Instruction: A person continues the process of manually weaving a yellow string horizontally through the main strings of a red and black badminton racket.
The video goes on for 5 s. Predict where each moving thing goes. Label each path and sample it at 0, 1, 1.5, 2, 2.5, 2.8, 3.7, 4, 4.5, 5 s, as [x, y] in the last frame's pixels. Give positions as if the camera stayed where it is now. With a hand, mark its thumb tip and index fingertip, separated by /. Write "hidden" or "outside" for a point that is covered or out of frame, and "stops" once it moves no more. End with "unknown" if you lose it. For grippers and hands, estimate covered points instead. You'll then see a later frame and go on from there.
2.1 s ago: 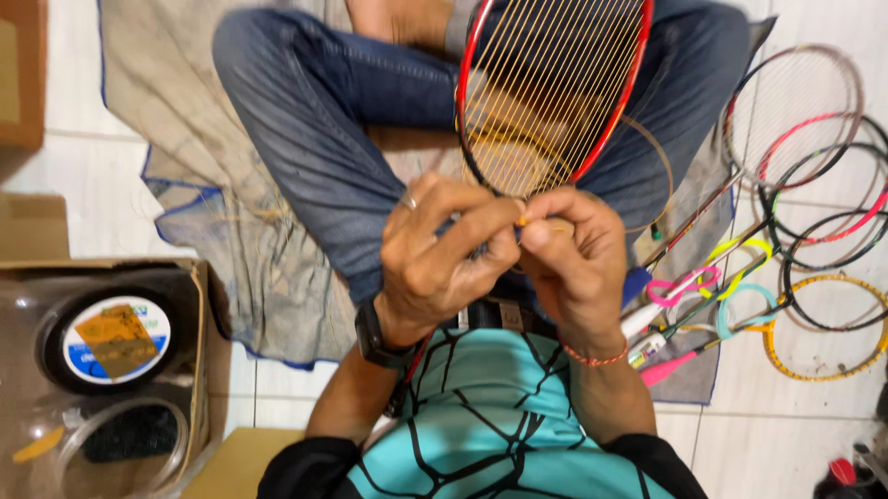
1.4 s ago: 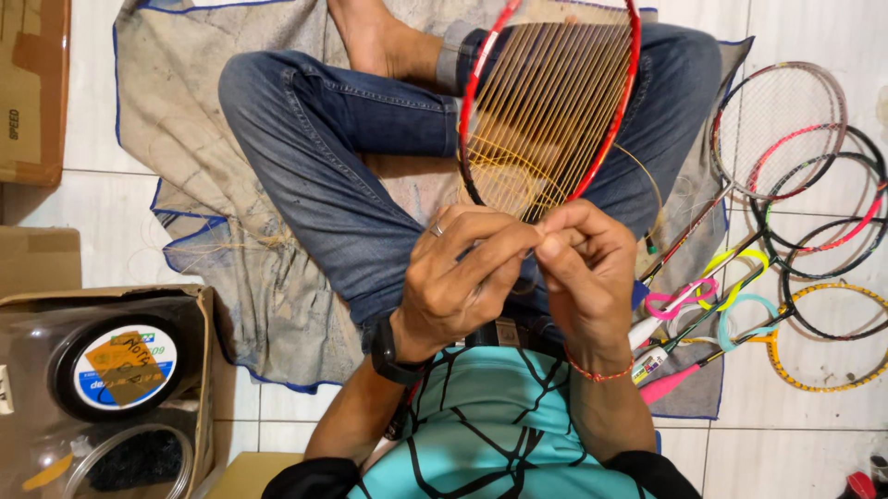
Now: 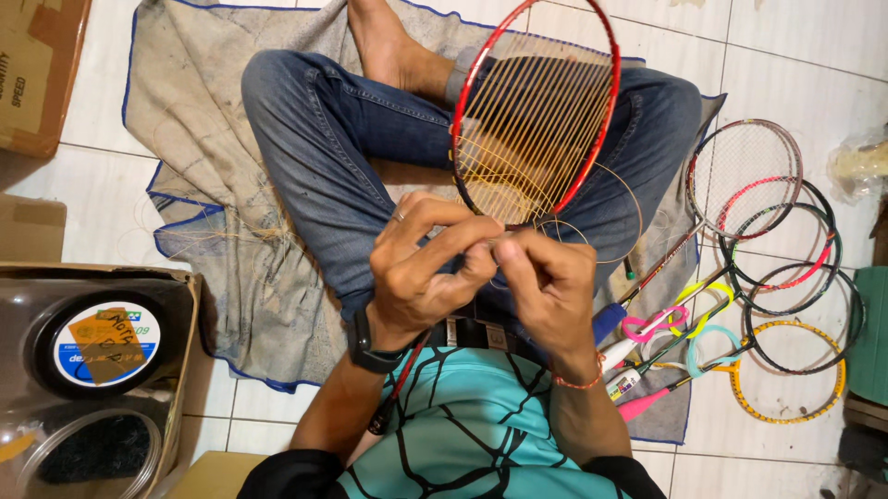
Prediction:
red and black badminton racket: [534, 118] [522, 114] [547, 111] [478, 85] [447, 73] [264, 49] [388, 59] [398, 60] [422, 77] [416, 60]
yellow racket string: [511, 233] [512, 241] [503, 248] [514, 216] [501, 232] [479, 215] [493, 222] [493, 223] [484, 215] [501, 218]
left hand: [487, 239]/[505, 238] [504, 265]/[510, 265] [455, 229]/[464, 226] [483, 210]/[481, 211] [466, 218]/[474, 218] [351, 195]/[379, 184] [436, 195]/[452, 209] [436, 198]/[452, 206] [458, 216]/[467, 217] [477, 221]/[474, 205]
right hand: [509, 249]/[506, 256] [515, 280]/[517, 312] [486, 281]/[500, 323] [636, 228]/[660, 205] [494, 233]/[485, 256] [500, 230]/[495, 240] [489, 351]/[470, 340] [545, 303]/[521, 312] [495, 216]/[498, 267] [527, 249]/[510, 262]

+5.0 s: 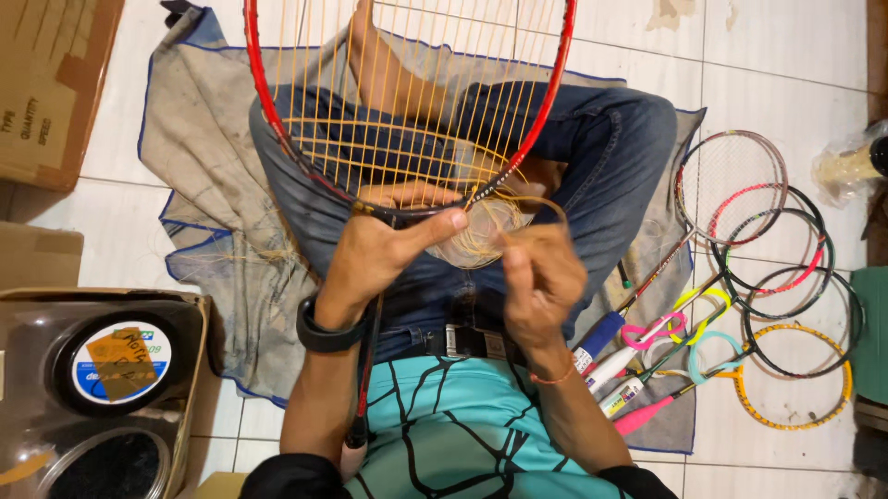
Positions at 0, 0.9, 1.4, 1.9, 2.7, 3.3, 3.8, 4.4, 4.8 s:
red and black badminton racket: [405, 83] [293, 7] [267, 89] outside [363, 78] [260, 76] [284, 92] [276, 105] [259, 98]
yellow racket string: [488, 222] [468, 217] [479, 230] [473, 229] [475, 231] [490, 231] [504, 230] [504, 228] [498, 205]
left hand: [465, 224]/[463, 211] [361, 64]/[384, 55] outside/[268, 18] [371, 32]/[398, 24] [427, 243]/[436, 223] [397, 235]/[389, 252] [416, 245]/[402, 238] [411, 225]/[395, 227] [388, 221]/[378, 223]
right hand: [512, 249]/[499, 263] [456, 263]/[450, 260] [433, 351]/[395, 302] [513, 285]/[479, 239] [458, 263]/[475, 292] [610, 249]/[595, 269] [603, 243]/[596, 262] [587, 247]/[574, 269] [647, 233]/[633, 256]

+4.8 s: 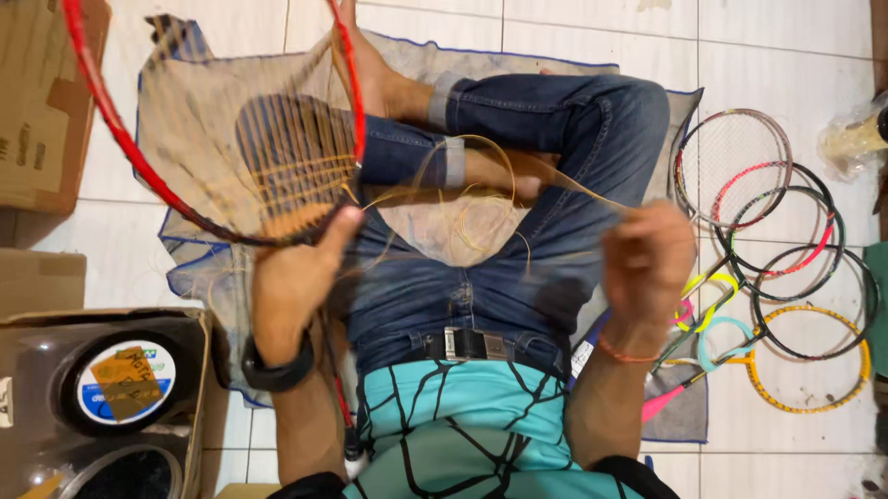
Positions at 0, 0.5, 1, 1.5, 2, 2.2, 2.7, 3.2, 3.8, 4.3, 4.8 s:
red and black badminton racket: [229, 111] [222, 102] [230, 111] [228, 108] [231, 107] [403, 130] [353, 116] [270, 116] [209, 114] [228, 118] [308, 113]
yellow racket string: [483, 201] [481, 213] [477, 226] [462, 220] [466, 221] [439, 214] [449, 228] [436, 229] [427, 221] [435, 220] [436, 207]
left hand: [371, 225]/[363, 228] [349, 207]/[318, 216] [353, 221]/[337, 209] [377, 224]/[365, 214] [369, 226]/[354, 204] [454, 260]/[446, 221] [429, 255]/[416, 230] [382, 241]/[372, 232] [340, 223]/[328, 218] [400, 248]/[395, 252] [428, 247]/[413, 205]
right hand: [636, 220]/[623, 245] [624, 206]/[609, 228] [670, 218]/[647, 232] [626, 222]/[618, 241] [622, 232]/[606, 253] [521, 257]/[520, 275] [553, 248]/[557, 270] [637, 235]/[615, 262] [666, 225]/[649, 246] [594, 236]/[588, 258] [522, 244]/[519, 260]

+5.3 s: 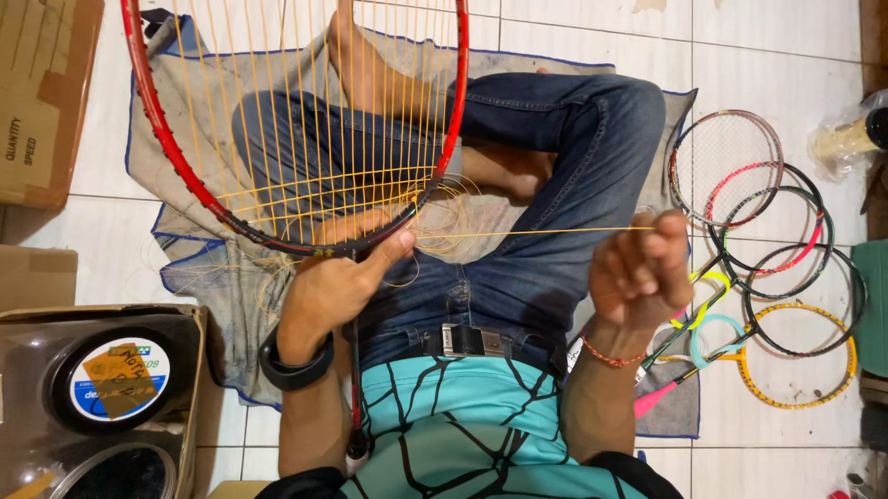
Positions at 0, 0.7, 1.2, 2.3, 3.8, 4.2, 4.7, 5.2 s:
red and black badminton racket: [298, 104] [373, 103] [391, 103] [394, 144] [437, 157] [470, 166] [476, 245] [525, 255]
yellow racket string: [451, 229] [456, 218] [448, 225] [432, 219] [433, 219] [437, 220] [483, 218] [481, 217]
left hand: [411, 240]/[407, 256] [449, 244]/[454, 234] [452, 267]/[469, 250] [437, 315]/[462, 301] [441, 346]/[458, 324] [428, 339]/[451, 322] [434, 359]/[461, 348] [492, 253]/[501, 181]
right hand: [674, 256]/[673, 229] [573, 210]/[554, 206] [464, 282]/[469, 303] [518, 270]/[521, 266] [509, 239]/[539, 197] [550, 259]/[563, 207] [598, 229]/[618, 211] [632, 269]/[647, 229]

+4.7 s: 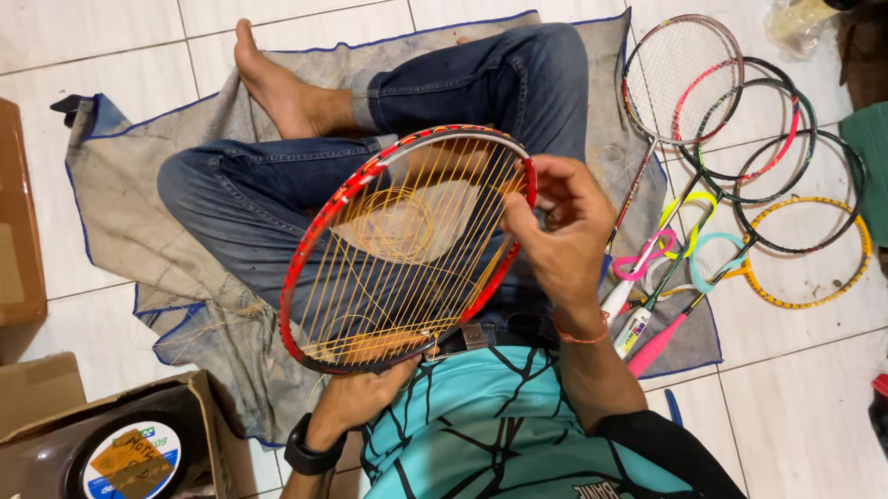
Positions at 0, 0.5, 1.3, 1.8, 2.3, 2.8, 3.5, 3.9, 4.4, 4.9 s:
red and black badminton racket: [405, 249] [452, 247] [482, 253] [487, 259] [492, 259] [482, 260] [482, 262] [478, 268] [475, 271] [471, 272]
yellow racket string: [391, 226] [395, 223] [445, 223] [405, 198] [395, 198] [398, 200] [392, 191] [387, 196] [377, 200] [366, 210]
left hand: [408, 368]/[430, 351] [387, 268]/[378, 191] [439, 203]/[465, 160] [452, 217]/[478, 172] [466, 217]/[495, 169] [546, 198]/[548, 195] [461, 221]/[513, 168] [469, 212]/[495, 171] [463, 218]/[481, 180] [475, 225]/[487, 207]
right hand: [512, 203]/[526, 179] [559, 233]/[568, 185] [575, 217]/[588, 181] [570, 211]/[587, 183] [553, 208]/[579, 181] [552, 215]/[569, 173] [527, 194]/[550, 170] [532, 209]/[558, 176] [518, 214]/[548, 173] [497, 228]/[511, 169]

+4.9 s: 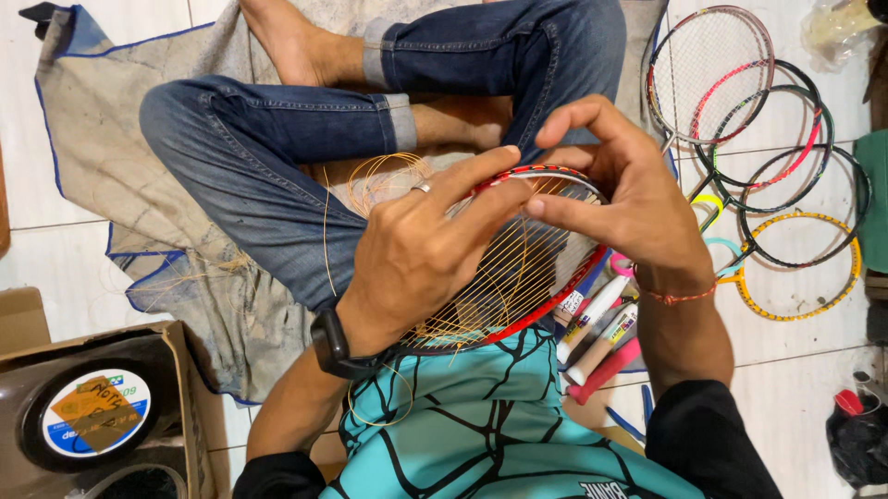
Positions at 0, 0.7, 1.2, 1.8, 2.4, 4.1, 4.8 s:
red and black badminton racket: [493, 261] [477, 265] [464, 267] [453, 265] [442, 271] [450, 130] [182, 149]
yellow racket string: [386, 180] [368, 187] [357, 188] [320, 221] [314, 230] [361, 233] [458, 193]
left hand: [504, 211]/[521, 193] [449, 217]/[476, 208] [428, 229]/[448, 209] [341, 275]/[356, 275] [338, 305]/[359, 285] [385, 282]/[409, 298] [296, 274]/[335, 249]
right hand: [525, 216]/[550, 154] [485, 226]/[483, 155] [463, 221]/[446, 151] [384, 272]/[390, 270] [367, 304]/[378, 309] [709, 288]/[705, 309] [545, 168]/[539, 180]

